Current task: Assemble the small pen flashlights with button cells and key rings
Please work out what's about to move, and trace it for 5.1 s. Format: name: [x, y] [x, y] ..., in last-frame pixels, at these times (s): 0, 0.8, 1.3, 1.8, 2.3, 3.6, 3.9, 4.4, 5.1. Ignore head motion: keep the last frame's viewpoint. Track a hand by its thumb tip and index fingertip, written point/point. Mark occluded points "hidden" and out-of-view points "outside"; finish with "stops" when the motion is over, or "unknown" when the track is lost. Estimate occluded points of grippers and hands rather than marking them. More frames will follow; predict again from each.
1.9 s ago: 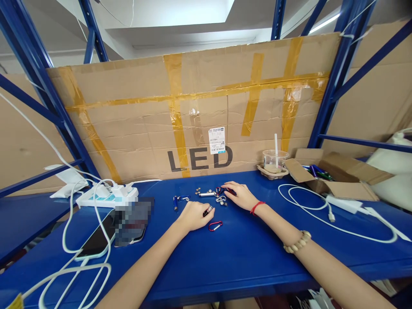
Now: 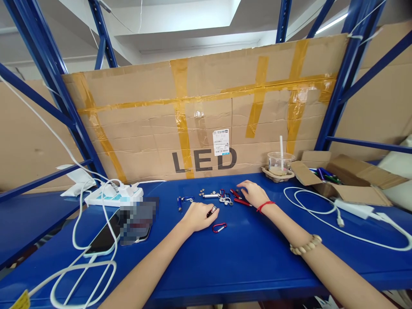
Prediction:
black pen flashlight body: [210, 212] [211, 212] [211, 212] [211, 209] [212, 205] stops
small flashlight end cap with key ring: hidden hidden [230, 189] [220, 196] [219, 194] [217, 197] [217, 198] [218, 201] [218, 202]
left hand: [218, 209]/[210, 218] [217, 209]/[209, 217] [217, 209]/[209, 217] [216, 206]/[211, 212] [218, 205]/[214, 206] [216, 206]/[218, 198] [215, 202]/[218, 201] [214, 203]/[218, 203] [214, 205]/[218, 205]
right hand: [243, 189]/[237, 187] [238, 195]/[237, 197] [231, 188]/[231, 190] [220, 198]/[220, 196] [222, 196]/[217, 195] [217, 200]/[213, 194] [216, 199]/[217, 199] [217, 202]/[218, 202] [216, 204]/[219, 206]

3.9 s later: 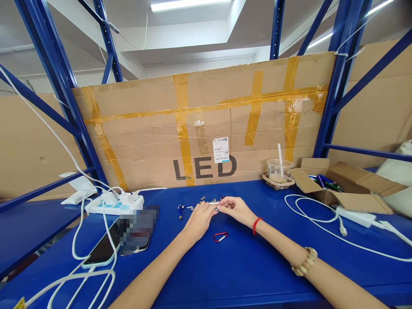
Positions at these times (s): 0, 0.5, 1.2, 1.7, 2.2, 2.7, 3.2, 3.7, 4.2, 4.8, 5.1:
small flashlight end cap with key ring: [218, 206] [219, 209] [219, 210] [218, 210] [218, 208] [219, 206] [217, 206] [220, 211] [219, 215] [219, 211] [219, 211]
left hand: [216, 210]/[219, 209] [215, 211]/[219, 211] [215, 213]/[219, 213] [215, 211]/[218, 211] [216, 212]/[219, 210] [215, 210]/[221, 207] [212, 207]/[218, 207] [215, 213]/[220, 215] [217, 215]/[217, 219] [218, 213]/[224, 209] [218, 214]/[222, 211]
right hand: [217, 207]/[218, 207] [218, 210]/[219, 210] [217, 212]/[220, 214] [217, 210]/[221, 214] [217, 207]/[221, 213] [217, 204]/[224, 212] [219, 206]/[217, 204] [220, 213]/[221, 214] [219, 215]/[225, 218] [218, 210]/[223, 214] [218, 210]/[223, 214]

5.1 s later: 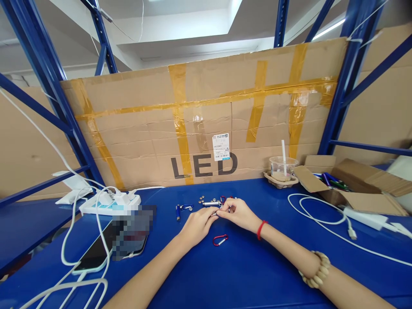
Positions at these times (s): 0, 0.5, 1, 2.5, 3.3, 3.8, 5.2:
right hand: [216, 212]/[222, 216] [217, 214]/[223, 218] [216, 213]/[223, 218] [217, 213]/[225, 220] [215, 213]/[222, 219] [216, 213]/[213, 210] [217, 210]/[217, 213]

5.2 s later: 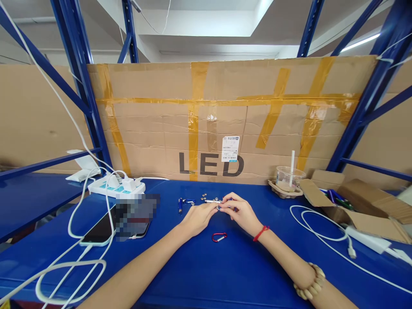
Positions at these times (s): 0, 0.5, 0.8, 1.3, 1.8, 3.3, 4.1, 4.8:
left hand: [216, 209]/[222, 206] [216, 211]/[221, 211] [216, 214]/[218, 214] [218, 212]/[219, 213] [218, 209]/[223, 206] [215, 207]/[220, 205] [215, 208]/[220, 208] [217, 212]/[217, 215]

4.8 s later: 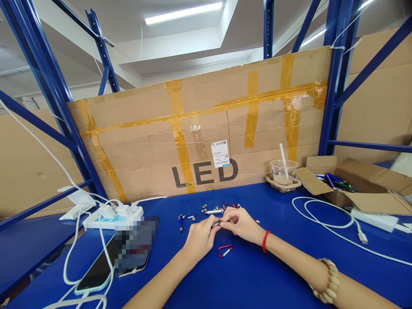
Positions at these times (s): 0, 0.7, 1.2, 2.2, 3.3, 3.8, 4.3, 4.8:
left hand: [217, 224]/[218, 227] [218, 221]/[222, 216] [216, 220]/[219, 218] [216, 220]/[217, 215] [216, 223]/[218, 221] stops
right hand: [218, 223]/[221, 226] [218, 216]/[223, 223] [217, 216]/[223, 223] [218, 215]/[221, 218] [218, 222]/[217, 221] stops

